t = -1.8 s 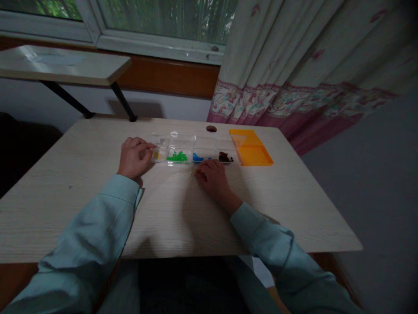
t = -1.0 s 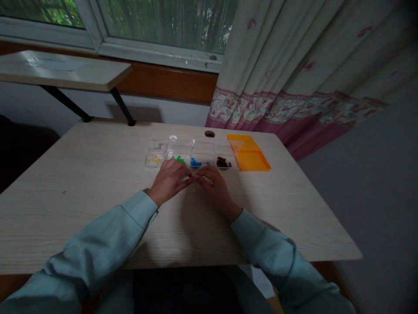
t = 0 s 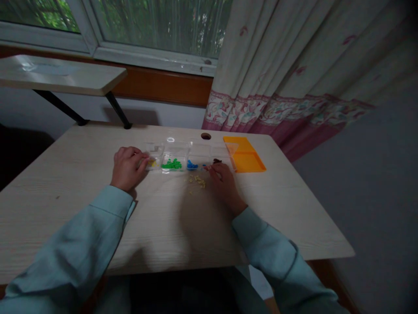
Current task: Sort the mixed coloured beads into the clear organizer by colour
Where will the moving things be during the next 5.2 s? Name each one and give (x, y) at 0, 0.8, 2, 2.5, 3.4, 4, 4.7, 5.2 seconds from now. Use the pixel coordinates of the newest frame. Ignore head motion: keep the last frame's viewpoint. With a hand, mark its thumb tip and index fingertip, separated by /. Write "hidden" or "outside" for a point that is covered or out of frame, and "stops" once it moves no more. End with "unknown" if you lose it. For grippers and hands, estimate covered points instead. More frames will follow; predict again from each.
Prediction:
small pale yellow bead: hidden hidden hidden hidden (202, 179) (209, 173) (240, 166) (239, 162)
left hand: (149, 159)/(148, 158) (190, 195)/(189, 177) (195, 190)/(199, 183) (197, 187)/(198, 185) (192, 190)/(187, 188) (191, 190)/(187, 191) (192, 181)/(190, 181) (193, 177)/(193, 183)
right hand: (210, 168)/(204, 169) (205, 180)/(197, 173) (206, 191)/(201, 185) (205, 187)/(203, 188) (204, 183)/(201, 181) (210, 174)/(210, 175) (245, 163)/(244, 164) (203, 182)/(197, 175)

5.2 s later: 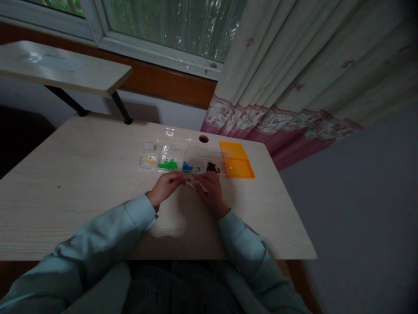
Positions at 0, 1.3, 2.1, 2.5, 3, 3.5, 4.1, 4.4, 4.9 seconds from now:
small pale yellow bead: (185, 178) (236, 169) (235, 170) (234, 171) (234, 171) (234, 171) hidden hidden hidden
small pale yellow bead: hidden hidden hidden (188, 184) (187, 177) (187, 179) (232, 167) (234, 170) hidden
left hand: (187, 178)/(187, 183) (178, 171)/(182, 176) (186, 184)/(186, 179) (188, 187)/(187, 183) (187, 178)/(186, 180) (187, 177)/(184, 184) (186, 178)/(184, 187) (186, 179)/(184, 188) (190, 190)/(190, 182)
right hand: (196, 183)/(191, 177) (239, 169)/(239, 169) (218, 170)/(215, 170) (207, 174)/(203, 174) (198, 180)/(195, 177) (191, 184)/(189, 180) (235, 165)/(234, 167) (238, 168)/(237, 171) (225, 168)/(223, 169)

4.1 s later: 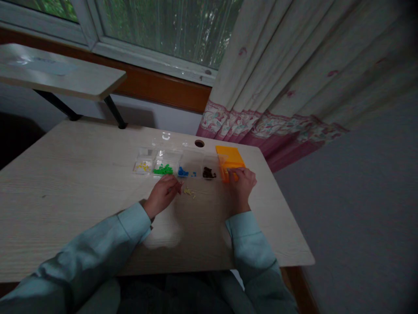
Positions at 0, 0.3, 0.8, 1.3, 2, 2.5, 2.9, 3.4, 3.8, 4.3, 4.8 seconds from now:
small pale yellow bead: hidden hidden hidden (185, 191) (183, 183) (184, 185) (230, 170) (229, 173) hidden hidden hidden
left hand: (181, 184)/(180, 193) (181, 185)/(180, 194) (186, 195)/(186, 188) (186, 193)/(182, 192) (182, 180)/(179, 187) (181, 180)/(179, 189) (172, 176)/(171, 185) (172, 177)/(171, 183) (177, 192)/(177, 187) (178, 189)/(177, 189) (181, 183)/(179, 189)
right hand: (231, 169)/(230, 171) (234, 172)/(233, 175) (221, 172)/(220, 173) (210, 176)/(208, 176) (185, 190)/(183, 185) (186, 190)/(183, 189) (233, 170)/(230, 170) (234, 170)/(231, 172) (226, 171)/(223, 172) (214, 175)/(212, 175) (184, 192)/(182, 186)

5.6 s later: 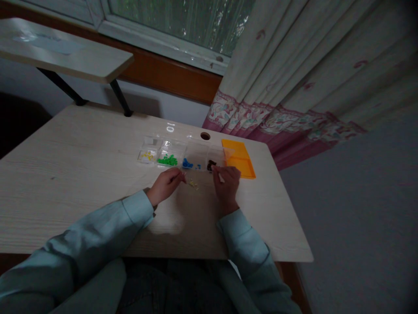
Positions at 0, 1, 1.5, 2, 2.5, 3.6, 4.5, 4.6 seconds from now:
small pale yellow bead: hidden hidden (184, 179) (186, 174) (191, 176) (229, 163) hidden hidden
right hand: (215, 170)/(213, 169) (221, 169)/(219, 167) (217, 171)/(213, 168) (189, 182)/(187, 176) (194, 179)/(193, 178) (232, 165)/(229, 164) (194, 180)/(192, 178) (192, 182)/(189, 177)

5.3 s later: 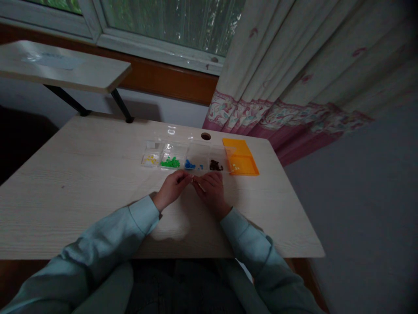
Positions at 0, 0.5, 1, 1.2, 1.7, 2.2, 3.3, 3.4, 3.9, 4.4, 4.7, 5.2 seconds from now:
small pale yellow bead: (193, 179) (192, 178) (231, 163) (233, 167) hidden hidden hidden hidden hidden hidden hidden hidden
small pale yellow bead: hidden hidden hidden hidden hidden (195, 184) (193, 176) (193, 176) (234, 163) (236, 167) hidden hidden
left hand: (192, 177)/(191, 182) (192, 177)/(190, 183) (192, 180)/(197, 178) (190, 180)/(196, 178) (190, 182)/(193, 179) (193, 187)/(193, 184) (190, 175)/(189, 179) (191, 175)/(190, 180) (180, 169)/(181, 174) (184, 176)/(184, 180) (189, 185)/(188, 184) (193, 187)/(192, 185)
right hand: (194, 183)/(192, 180) (195, 183)/(192, 180) (231, 163)/(232, 164) (237, 165)/(236, 167) (239, 164)/(237, 164) (221, 168)/(219, 167) (195, 182)/(193, 177) (195, 181)/(193, 178) (234, 163)/(234, 164) (239, 165)/(238, 165) (240, 163)/(237, 162) (215, 170)/(211, 168)

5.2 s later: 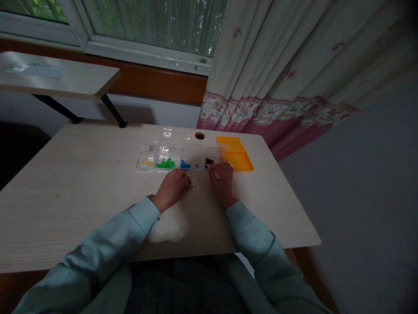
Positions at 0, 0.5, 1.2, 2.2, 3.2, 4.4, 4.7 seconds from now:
small pale yellow bead: (191, 184) (186, 174) (189, 177) (233, 163) hidden hidden hidden
small pale yellow bead: hidden hidden hidden (188, 179) (189, 174) (231, 164) hidden
left hand: (190, 187)/(189, 185) (184, 174)/(184, 177) (183, 175)/(184, 180) (186, 180)/(185, 179) (186, 173)/(187, 179) (188, 178)/(189, 181) (188, 181)/(190, 181)
right hand: (210, 168)/(207, 166) (194, 180)/(191, 176) (194, 179)/(192, 178) (237, 162)/(235, 163) (191, 180)/(186, 177) (233, 162)/(233, 163) (236, 159)/(235, 160)

